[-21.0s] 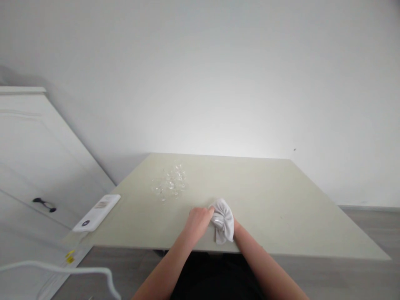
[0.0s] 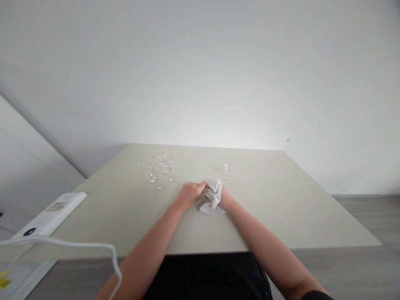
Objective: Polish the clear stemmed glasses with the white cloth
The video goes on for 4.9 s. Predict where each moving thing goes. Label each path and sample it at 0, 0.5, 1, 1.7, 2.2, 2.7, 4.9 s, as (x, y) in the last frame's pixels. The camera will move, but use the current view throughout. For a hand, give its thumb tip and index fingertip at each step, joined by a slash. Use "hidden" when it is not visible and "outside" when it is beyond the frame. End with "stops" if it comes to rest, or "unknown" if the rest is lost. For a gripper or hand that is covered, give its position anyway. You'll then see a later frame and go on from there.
clear stemmed glass: (206, 193) (207, 194) (204, 192) (196, 179) (201, 181) stops
left hand: (201, 190)/(203, 188) (200, 191)/(203, 188) (203, 189)/(201, 188) (200, 179)/(194, 173) (209, 189)/(203, 178) (201, 181)/(202, 175) (205, 185)/(199, 170)
right hand: (206, 196)/(205, 193) (208, 196)/(208, 196) (205, 195)/(207, 193) (206, 191)/(208, 181) (203, 196)/(202, 189) (203, 195)/(202, 191) (205, 195)/(203, 192)

